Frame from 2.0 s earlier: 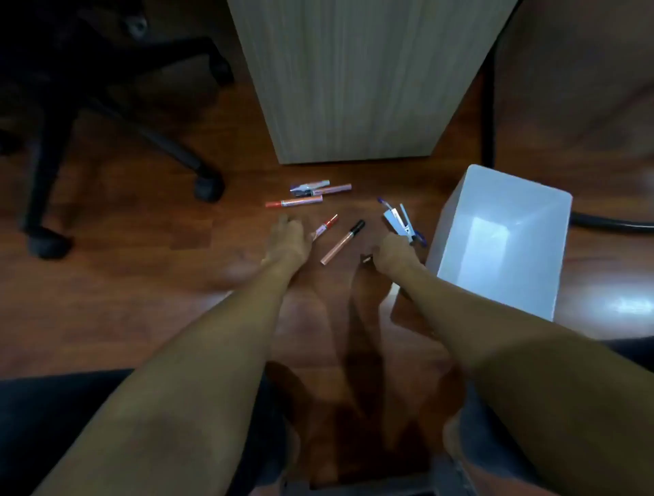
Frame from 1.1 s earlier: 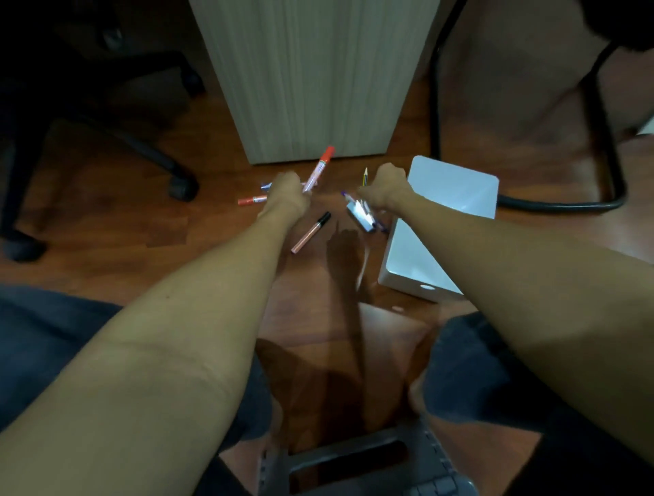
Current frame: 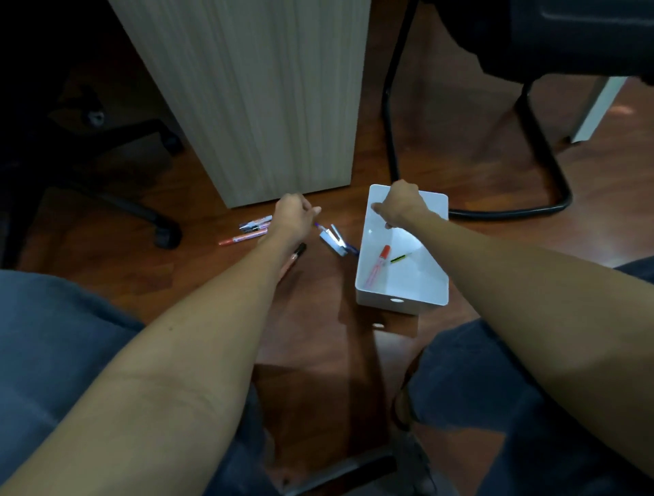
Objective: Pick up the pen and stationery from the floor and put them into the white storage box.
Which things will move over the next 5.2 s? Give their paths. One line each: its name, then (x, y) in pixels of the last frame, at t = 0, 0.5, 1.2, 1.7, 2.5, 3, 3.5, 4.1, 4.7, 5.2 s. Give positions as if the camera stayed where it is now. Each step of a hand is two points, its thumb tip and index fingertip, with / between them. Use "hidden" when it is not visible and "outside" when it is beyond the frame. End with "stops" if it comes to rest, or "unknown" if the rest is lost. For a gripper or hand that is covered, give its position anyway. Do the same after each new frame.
black-capped marker: (292, 261) (292, 261) (292, 260) (311, 204) (385, 214) (374, 250) stops
light blue stapler: (334, 240) (334, 240) (327, 238) (336, 188) (416, 231) (412, 262) stops
red-capped marker: (243, 237) (243, 237) (243, 237) (243, 237) (243, 237) (243, 237) (243, 237) (250, 248) (287, 193) (376, 199)
blue ballpoint pen: (336, 238) (336, 238) (336, 238) (336, 238) (336, 238) (336, 238) (336, 238) (328, 236) (331, 201) (420, 209)
left hand: (319, 208)/(313, 216) (276, 244)/(272, 247) (290, 271)/(287, 270) (310, 212)/(307, 216) (393, 225)/(387, 229) (321, 194)/(312, 193) (234, 223)/(230, 220) (251, 254)/(247, 251) (285, 204)/(281, 206) (381, 199)/(373, 206)
right hand: (372, 204)/(389, 198) (320, 231)/(325, 225) (325, 239)/(337, 228) (328, 196)/(347, 189) (417, 232)/(433, 235) (372, 208)/(388, 194) (316, 226)/(322, 220) (335, 244)/(343, 237) (329, 201)/(330, 207) (421, 204)/(424, 214)

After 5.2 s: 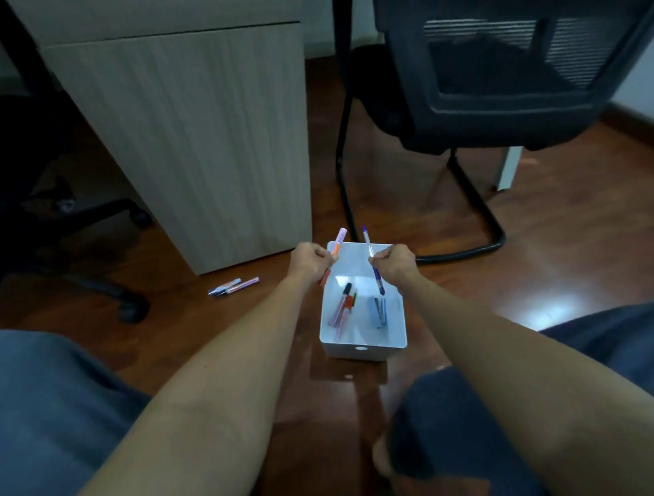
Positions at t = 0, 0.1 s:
red-capped marker: (333, 256) (345, 264)
blue ballpoint pen: (373, 261) (383, 269)
left hand: (337, 256)/(332, 262) (350, 265)/(344, 272)
right hand: (373, 257)/(377, 265) (383, 266)/(388, 275)

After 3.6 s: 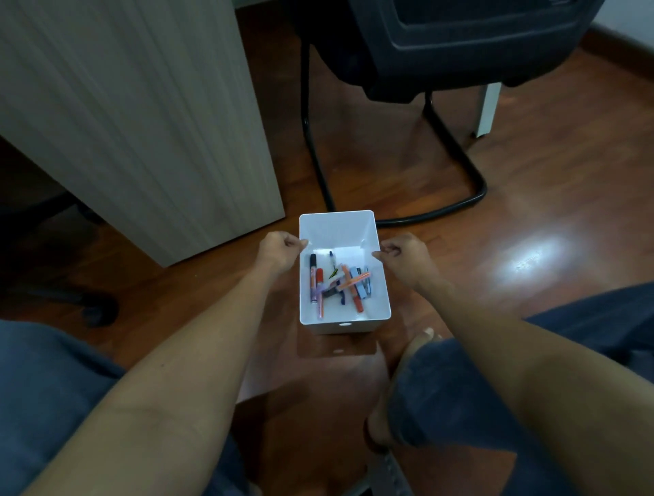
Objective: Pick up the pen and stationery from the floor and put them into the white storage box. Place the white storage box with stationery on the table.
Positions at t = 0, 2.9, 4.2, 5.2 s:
white storage box: (343, 270) hidden outside outside

